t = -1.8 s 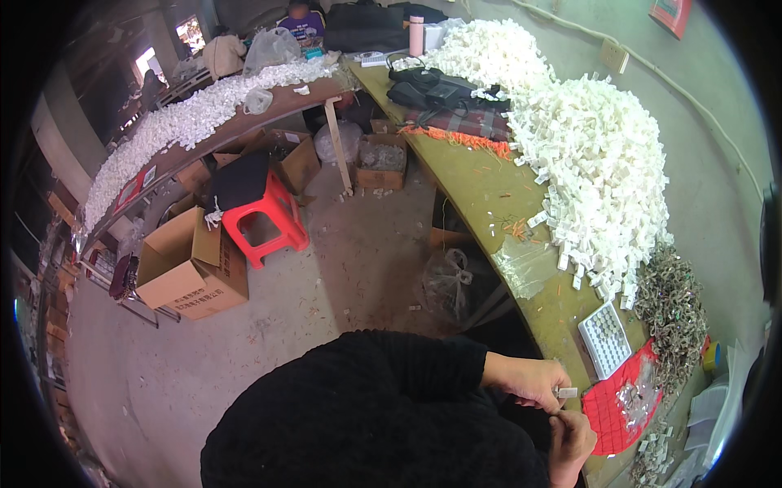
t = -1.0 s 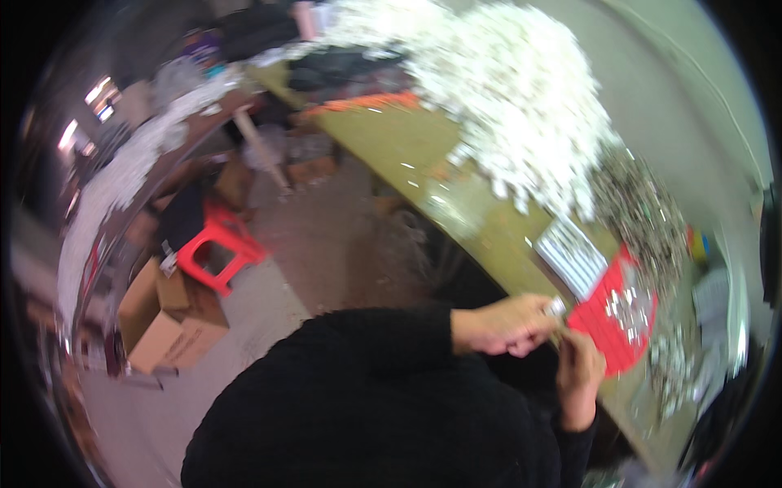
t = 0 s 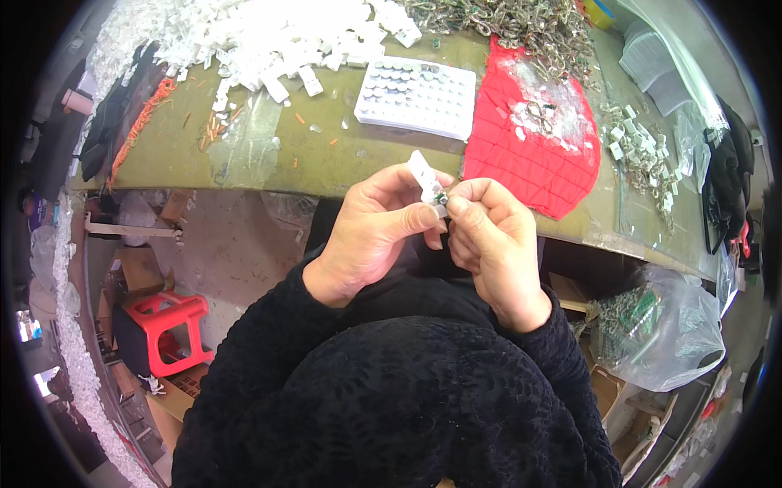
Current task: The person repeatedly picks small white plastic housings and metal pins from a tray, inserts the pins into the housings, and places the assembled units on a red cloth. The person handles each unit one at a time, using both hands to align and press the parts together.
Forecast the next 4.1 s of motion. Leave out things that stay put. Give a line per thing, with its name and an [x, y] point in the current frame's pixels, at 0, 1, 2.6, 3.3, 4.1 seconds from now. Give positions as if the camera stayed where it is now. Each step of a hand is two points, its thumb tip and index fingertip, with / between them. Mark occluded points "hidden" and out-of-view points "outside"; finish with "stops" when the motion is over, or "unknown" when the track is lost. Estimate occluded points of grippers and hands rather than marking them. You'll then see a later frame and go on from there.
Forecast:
white hinged plastic housing: [426, 183] [407, 177] [350, 154] [348, 146] [364, 151]
stack of button batteries: hidden hidden hidden [399, 102] [360, 152]
left hand: [433, 211]/[443, 183] [417, 188]/[427, 169] [331, 161]/[365, 149] [331, 153]/[363, 143] [342, 156]/[367, 154]
right hand: [462, 198]/[449, 204] [444, 203]/[453, 201] [418, 106]/[417, 94] [408, 105]/[412, 99] [374, 165]/[370, 145]

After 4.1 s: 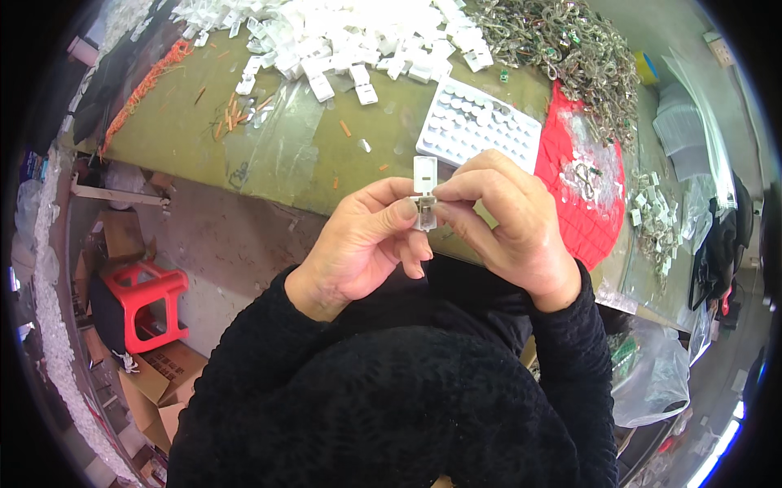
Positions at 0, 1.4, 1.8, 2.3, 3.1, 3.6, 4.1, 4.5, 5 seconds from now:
white hinged plastic housing: [425, 193] [408, 193] [425, 231] [474, 279] [479, 238] [456, 257] [472, 249] [478, 247] [481, 256]
coiled light wire with circuit board: hidden [444, 251] [440, 279] [471, 308] [474, 277] [473, 280] [472, 283] [475, 284] [480, 285]
stack of button batteries: [429, 201] [410, 211] [438, 244] [467, 283] hidden hidden hidden hidden hidden
left hand: [402, 196]/[425, 195] [391, 200]/[417, 199] [412, 250]/[431, 242] [462, 270]/[473, 273] [475, 245]/[481, 224] [444, 244]/[462, 237] [459, 232]/[482, 230] [469, 233]/[485, 235] [471, 238]/[486, 245]
right hand: [438, 216]/[446, 200] [419, 208]/[432, 197] [424, 265]/[435, 233] [488, 267]/[487, 257] [492, 262]/[499, 233] [482, 280]/[486, 252] [552, 171]/[556, 174] [508, 265]/[514, 259] [504, 264]/[505, 258]

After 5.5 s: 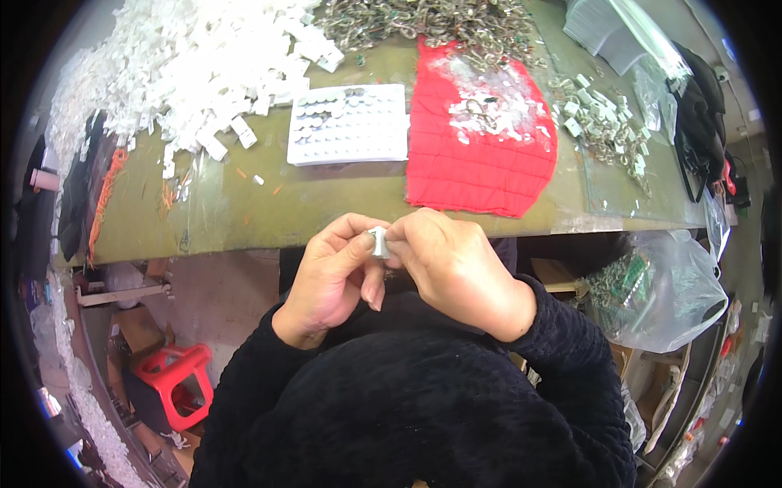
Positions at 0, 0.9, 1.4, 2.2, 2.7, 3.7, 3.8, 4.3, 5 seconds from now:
white hinged plastic housing: [243, 132] [243, 132] [243, 132] [243, 132] [243, 132] [243, 132] [243, 132] [262, 132] [351, 202]
coiled light wire with circuit board: [480, 112] [483, 107] [516, 143] [424, 209] [430, 236] [412, 236] [413, 235] [401, 185] [377, 215]
left hand: [367, 231]/[386, 230] [467, 112]/[470, 94] [482, 143]/[488, 135] [425, 217]/[436, 199] [416, 239]/[429, 232] [367, 203]/[370, 203] [279, 152]/[291, 140] [258, 147]/[259, 136] [375, 229]/[366, 195]
right hand: [402, 246]/[404, 242] [636, 121]/[652, 95] [546, 152]/[540, 140] [445, 215]/[462, 211] [439, 242]/[459, 243] [418, 246]/[426, 236] [415, 248]/[427, 232] [404, 181]/[400, 180] [389, 215]/[378, 212]

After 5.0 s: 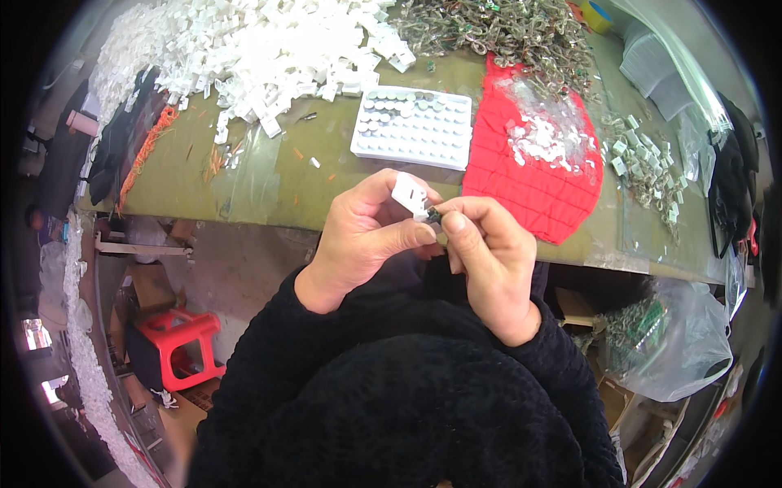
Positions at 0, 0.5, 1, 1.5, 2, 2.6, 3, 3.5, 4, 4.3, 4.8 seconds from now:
white hinged plastic housing: [413, 200] [426, 200] [411, 195] [414, 199] [352, 183] [364, 181] [368, 179] [371, 171] [379, 175] [386, 183] [367, 195]
coiled light wire with circuit board: [435, 217] [443, 222] [468, 237] [445, 215] [391, 226] [390, 226] [393, 222] [400, 213] [403, 224] [405, 231] [383, 244]
stack of button batteries: hidden hidden hidden hidden hidden hidden hidden [442, 113] [382, 184] [388, 196] [371, 213]
left hand: [431, 230]/[428, 196] [444, 234]/[436, 198] [421, 211]/[427, 187] [419, 208]/[431, 194] [343, 190]/[370, 174] [351, 190]/[379, 174] [350, 185]/[383, 173] [358, 180]/[388, 166] [370, 184]/[393, 178] [375, 195]/[393, 194] [352, 203]/[375, 196]
right hand: [449, 220]/[436, 214] [450, 228]/[445, 216] [441, 224]/[454, 216] [444, 220]/[450, 219] [463, 109]/[467, 102] [444, 94]/[449, 84] [449, 108]/[450, 101] [447, 117]/[451, 108] [406, 203]/[407, 188] [401, 205]/[405, 191] [375, 189]/[391, 182]

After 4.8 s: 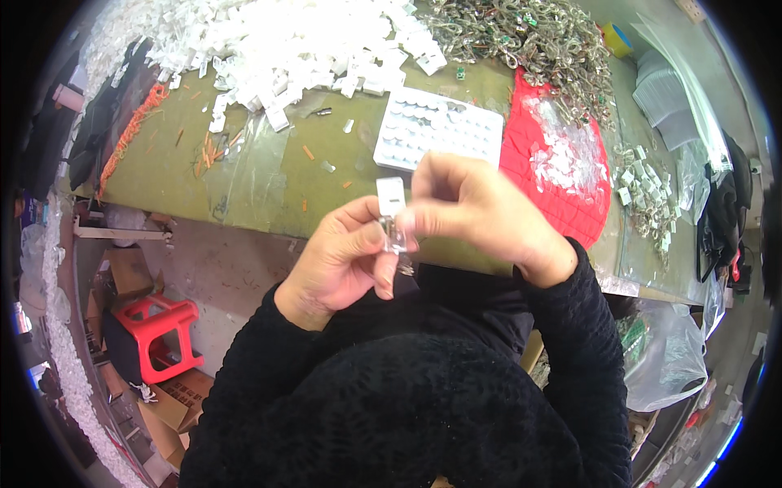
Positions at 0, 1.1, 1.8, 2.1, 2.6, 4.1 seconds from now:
white hinged plastic housing: [392, 213] [381, 182] [409, 237] [427, 265] [452, 231] [470, 245]
coiled light wire with circuit board: [407, 268] [399, 228] [417, 277] [427, 289] [450, 268] [475, 283]
stack of button batteries: [396, 233] [385, 196] [407, 248] [417, 271] hidden hidden
left hand: [376, 222]/[399, 214] [363, 187]/[385, 182] [393, 246]/[411, 236] [409, 256]/[428, 250] [439, 219]/[446, 221] [456, 234]/[476, 235]
right hand: [404, 210]/[419, 202] [408, 176]/[410, 166] [411, 250]/[403, 223] [445, 251]/[443, 240] [459, 265]/[458, 235] [574, 207]/[577, 202]

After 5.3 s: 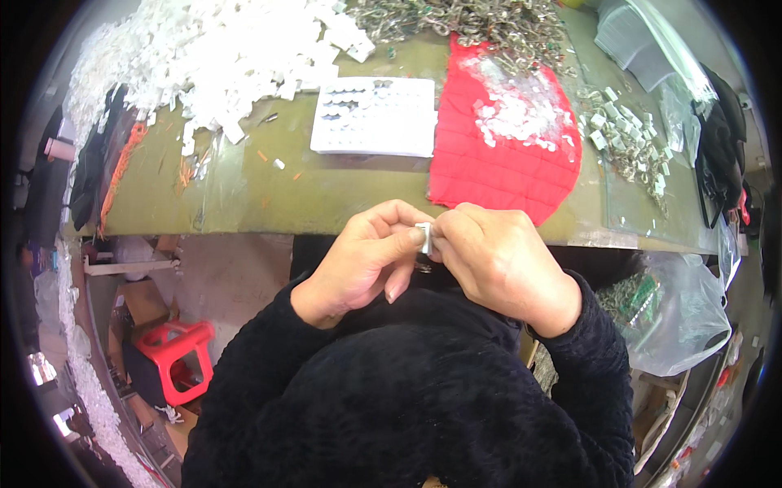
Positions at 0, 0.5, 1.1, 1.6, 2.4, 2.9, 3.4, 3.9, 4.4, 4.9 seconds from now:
white hinged plastic housing: hidden hidden hidden hidden hidden hidden [238, 109] [340, 226] [351, 202] [354, 212]
coiled light wire with circuit board: hidden hidden [543, 82] [460, 161] [405, 215] [390, 208] [398, 195] [388, 250] [410, 241] [410, 243]
left hand: [420, 225]/[430, 226] [396, 180]/[403, 183] [410, 205]/[414, 201] [403, 185]/[418, 175] [403, 211]/[410, 206] [378, 198]/[391, 203] [240, 110]/[232, 110] [324, 226]/[327, 249] [361, 224]/[365, 197] [366, 236]/[363, 204]
right hand: [444, 250]/[454, 236] [601, 93]/[604, 72] [544, 68]/[543, 71] [468, 182]/[463, 165] [423, 226]/[402, 198] [418, 220]/[405, 207] [408, 200]/[413, 191] [367, 234]/[368, 228] [396, 213]/[392, 217] [392, 215]/[388, 221]

